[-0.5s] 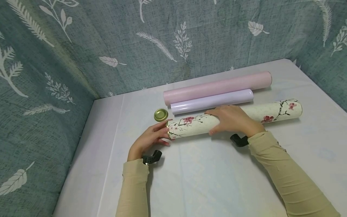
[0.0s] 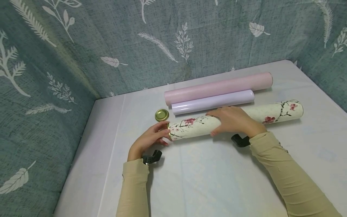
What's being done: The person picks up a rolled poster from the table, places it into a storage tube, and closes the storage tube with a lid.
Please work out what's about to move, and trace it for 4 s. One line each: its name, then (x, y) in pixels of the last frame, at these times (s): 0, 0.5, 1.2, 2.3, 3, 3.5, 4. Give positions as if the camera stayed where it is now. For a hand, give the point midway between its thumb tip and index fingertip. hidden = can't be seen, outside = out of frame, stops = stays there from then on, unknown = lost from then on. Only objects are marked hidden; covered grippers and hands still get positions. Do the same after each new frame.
rolled lavender-white poster: (213, 102) (213, 102) (213, 102) (213, 102) (211, 105) (216, 109) (217, 110)
left hand: (166, 127) (167, 129) (167, 122) (165, 110) (166, 112) (169, 114) (171, 116)
right hand: (204, 124) (205, 126) (206, 119) (215, 95) (201, 91) (198, 94) (197, 93)

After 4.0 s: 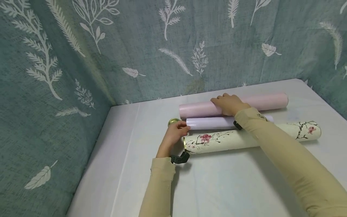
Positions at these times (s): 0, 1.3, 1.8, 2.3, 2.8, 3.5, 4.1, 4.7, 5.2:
pink storage tube: (234, 105) (251, 107) (253, 114) (254, 113) (259, 111) stops
rolled lavender-white poster: (230, 122) (210, 122) (192, 118) (187, 121) (189, 121) (194, 125) (185, 123) (177, 121) (167, 119)
left hand: (185, 126) (175, 118) (157, 113) (150, 115) (152, 114) (168, 121) (157, 118) (153, 117) (146, 117)
right hand: (211, 105) (236, 109) (236, 115) (236, 114) stops

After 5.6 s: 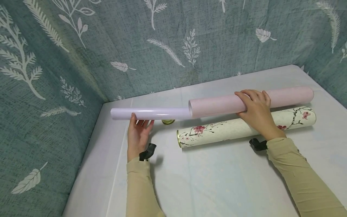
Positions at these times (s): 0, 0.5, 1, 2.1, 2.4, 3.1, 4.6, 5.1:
rolled lavender-white poster: (155, 114) (150, 116) (147, 117) (148, 114) (152, 114) (157, 113) (163, 114) (163, 113)
left hand: (132, 114) (128, 114) (125, 115) (126, 115) (129, 114) (133, 114) (128, 115) (127, 115)

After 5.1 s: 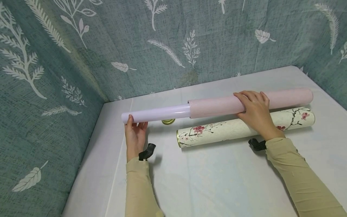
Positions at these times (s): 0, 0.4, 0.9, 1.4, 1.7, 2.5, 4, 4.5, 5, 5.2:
rolled lavender-white poster: (163, 113) (163, 113) (163, 113) (164, 113) (165, 112) (169, 111) (177, 110) (179, 109) (182, 109) (183, 109)
left hand: (127, 115) (125, 114) (124, 114) (126, 113) (126, 113) (130, 111) (136, 108) (137, 108) (140, 108) (141, 108)

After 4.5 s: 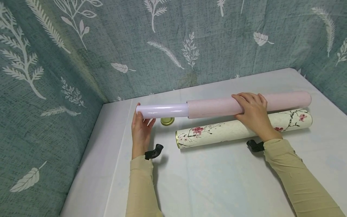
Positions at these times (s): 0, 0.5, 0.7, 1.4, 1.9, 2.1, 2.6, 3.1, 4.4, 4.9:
left hand: (136, 108) (139, 109) (141, 109) (146, 109) (149, 110) (149, 110) (152, 111) (154, 111) (158, 112) (160, 112)

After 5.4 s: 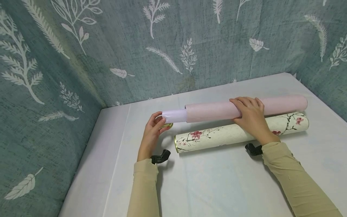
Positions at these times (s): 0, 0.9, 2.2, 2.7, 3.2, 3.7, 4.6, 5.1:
left hand: (161, 115) (162, 115) (167, 116) (169, 116) (171, 116) (173, 117) (176, 117) (177, 118)

